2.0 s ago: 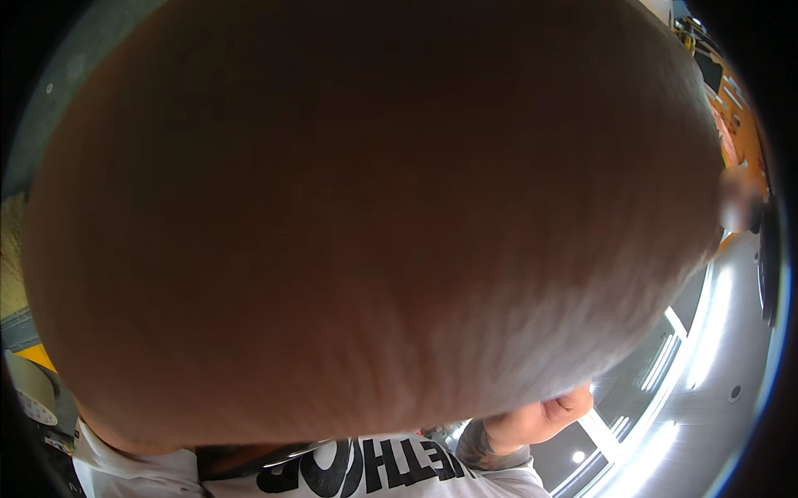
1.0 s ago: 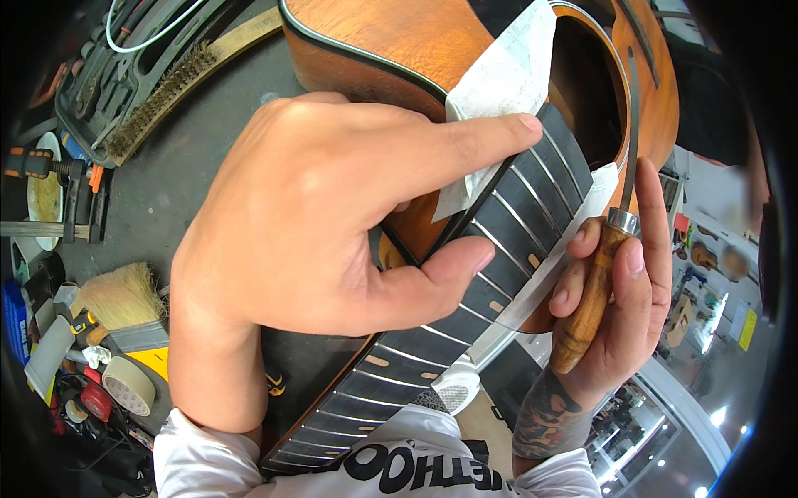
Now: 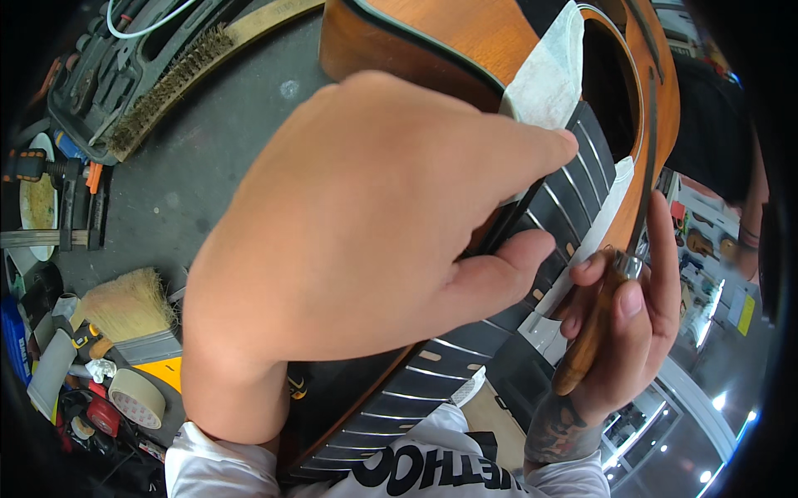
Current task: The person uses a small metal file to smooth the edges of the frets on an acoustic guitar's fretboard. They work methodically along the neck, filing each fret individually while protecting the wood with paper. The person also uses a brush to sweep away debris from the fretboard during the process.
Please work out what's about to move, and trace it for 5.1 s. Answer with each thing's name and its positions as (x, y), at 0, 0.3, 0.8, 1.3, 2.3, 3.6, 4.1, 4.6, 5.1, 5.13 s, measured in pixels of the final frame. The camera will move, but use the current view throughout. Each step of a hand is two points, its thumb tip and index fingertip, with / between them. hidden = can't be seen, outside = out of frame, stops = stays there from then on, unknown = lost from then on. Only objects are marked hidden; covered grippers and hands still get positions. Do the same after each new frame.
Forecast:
small metal file with wooden handle: (633, 251) (617, 308) (599, 299) (565, 375) hidden (639, 271) (636, 182) (621, 175) (613, 163) (610, 161)
acoustic guitar: (580, 162) (572, 153) (574, 144) (559, 52) (523, 2) (589, 146) (573, 160) (577, 144) stops
left hand: (514, 245)/(582, 140) (499, 231)/(538, 159) (491, 228)/(532, 150) (495, 235)/(537, 172) (502, 238)/(561, 174) (482, 232)/(560, 139) (570, 250)/(531, 195) (590, 227)/(558, 177) stops
right hand: (634, 270)/(642, 197) (602, 334)/(652, 236) (585, 313)/(610, 245) (584, 321)/(603, 260) (598, 302)/(616, 238) (629, 294)/(630, 233) (645, 187)/(616, 162) (644, 184)/(615, 165) (638, 175)/(603, 156) (639, 174)/(602, 155)

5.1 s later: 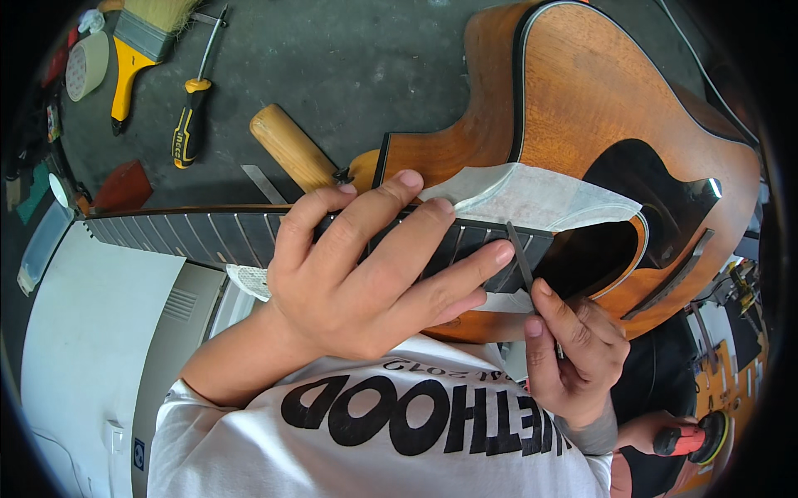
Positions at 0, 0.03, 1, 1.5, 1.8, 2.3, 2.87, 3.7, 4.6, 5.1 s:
small metal file with wooden handle: (532, 293) (532, 289) (538, 248) (526, 292) (537, 229) (527, 287) (513, 315) (458, 307) (474, 317) (450, 312)
acoustic guitar: (534, 255) (533, 253) (526, 256) (530, 250) (519, 248) (527, 250) (520, 255) (521, 259) stops
left hand: (474, 297)/(494, 247) (474, 297)/(494, 248) (467, 287)/(493, 237) (462, 286)/(488, 233) (456, 283)/(485, 229) (456, 282)/(487, 230) (420, 277)/(480, 224) (390, 289)/(475, 237) (388, 282)/(475, 236) (388, 289)/(478, 239)
right hand: (536, 321)/(532, 279) (537, 321)/(532, 278) (565, 302)/(549, 255) (522, 316)/(528, 276) (550, 288)/(550, 245) (526, 311)/(529, 270) (503, 327)/(525, 292) (434, 313)/(480, 283) (473, 323)/(502, 278) (436, 320)/(475, 288)

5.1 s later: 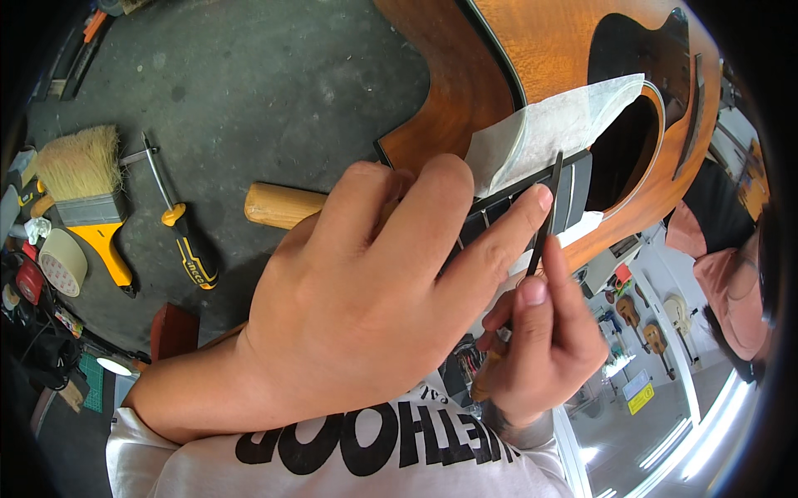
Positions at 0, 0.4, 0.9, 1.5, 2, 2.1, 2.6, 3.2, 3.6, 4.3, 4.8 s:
small metal file with wooden handle: (531, 271) (525, 287) (560, 287) (554, 269) (541, 272) (568, 282) (536, 281) (556, 245) (562, 326) (601, 243) (544, 224)
acoustic guitar: (571, 187) (573, 189) (571, 189) (568, 184) (576, 185) (571, 182) (578, 185) (573, 184) (567, 191) (523, 141) (532, 166)
left hand: (464, 284)/(521, 194) (466, 283)/(524, 196) (466, 278)/(527, 200) (471, 266)/(530, 199) (467, 267)/(530, 199) (467, 267)/(528, 199) (467, 266)/(532, 202) (462, 269)/(525, 203) (473, 261)/(525, 182) (478, 193)/(488, 115) (482, 213)/(469, 131)
right hand: (523, 286)/(541, 236) (507, 302)/(523, 263) (561, 300)/(568, 246) (556, 278)/(558, 227) (543, 282)/(555, 232) (563, 295)/(572, 234) (523, 294)/(547, 251) (537, 286)/(557, 243) (570, 330)/(580, 279) (601, 248)/(603, 199) (545, 220)/(536, 173)

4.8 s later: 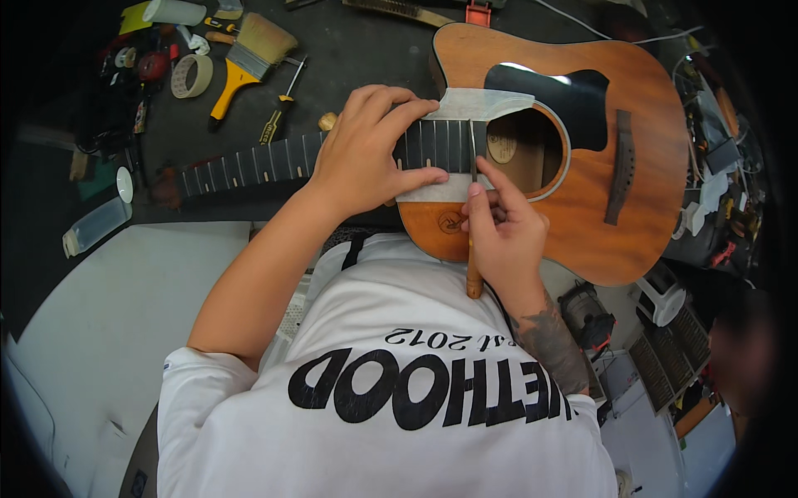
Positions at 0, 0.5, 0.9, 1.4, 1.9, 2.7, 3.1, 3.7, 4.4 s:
small metal file with wooden handle: (474, 199) (481, 190) (472, 189) (487, 194) (453, 192) (457, 191) (456, 191) (465, 199) (480, 203)
left hand: (435, 174)/(433, 108) (435, 187)/(433, 102) (434, 188)/(430, 100) (430, 194)/(432, 114) (426, 190)/(426, 108) (424, 196)/(423, 104) (425, 197)/(423, 103) (427, 190)/(428, 105) (438, 198)/(442, 138)
right hand: (473, 191)/(476, 164) (480, 196)/(484, 165) (471, 200)/(475, 165) (476, 203)/(485, 173) (449, 204)/(459, 173) (451, 202)/(458, 169) (453, 204)/(462, 167) (464, 203)/(477, 179) (479, 215)/(482, 183)

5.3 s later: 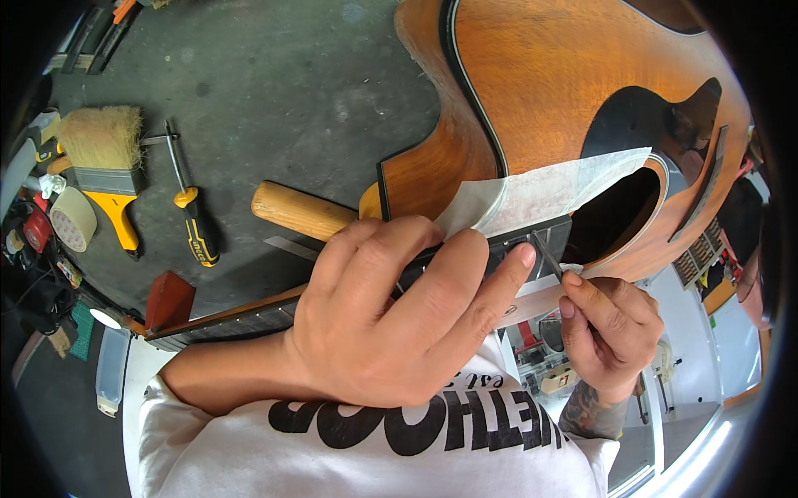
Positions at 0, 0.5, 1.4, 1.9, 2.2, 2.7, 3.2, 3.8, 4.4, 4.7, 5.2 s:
small metal file with wooden handle: (565, 284) (573, 292) (568, 289) (570, 264) (590, 260) (574, 280) (563, 257) (568, 274) (581, 284) (570, 275) (593, 273)
right hand: (568, 303)/(567, 271) (567, 304)/(567, 272) (565, 314)/(566, 281) (588, 295)/(577, 260) (590, 303)/(585, 254) (570, 314)/(567, 273) (580, 291)/(569, 248) (567, 306)/(564, 266) (577, 314)/(579, 278) (571, 306)/(566, 268) (588, 304)/(585, 267)

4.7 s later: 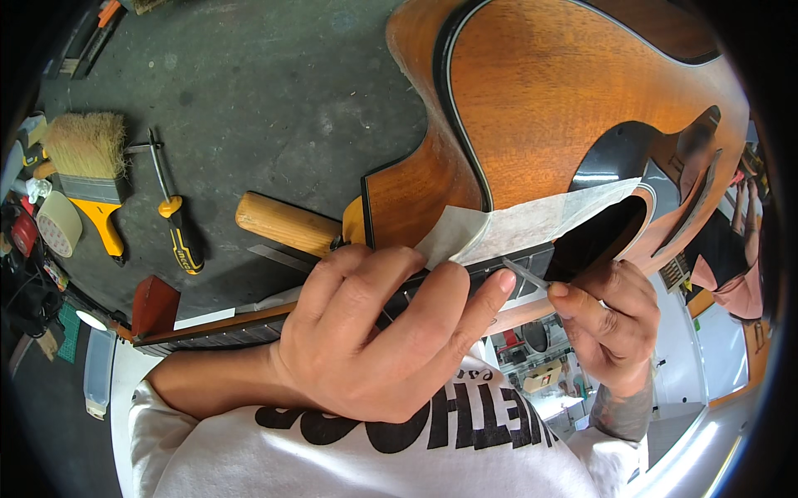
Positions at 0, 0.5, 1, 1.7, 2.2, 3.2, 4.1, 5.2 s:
small metal file with wooden handle: (551, 291) (574, 291) (544, 282) (547, 290) (565, 292) (544, 289) (491, 321) (473, 342)
left hand: (465, 309)/(503, 278) (463, 308)/(502, 281) (464, 310)/(506, 279) (465, 310)/(504, 281) (458, 308)/(503, 281) (455, 307)/(497, 283) (413, 285)/(438, 247) (431, 270)/(478, 259)
right hand: (551, 320)/(546, 287) (568, 319)/(565, 287) (552, 316)/(541, 279) (548, 321)/(543, 287) (564, 320)/(560, 288) (546, 324)/(538, 283) (477, 332)/(500, 304) (490, 328)/(526, 298)

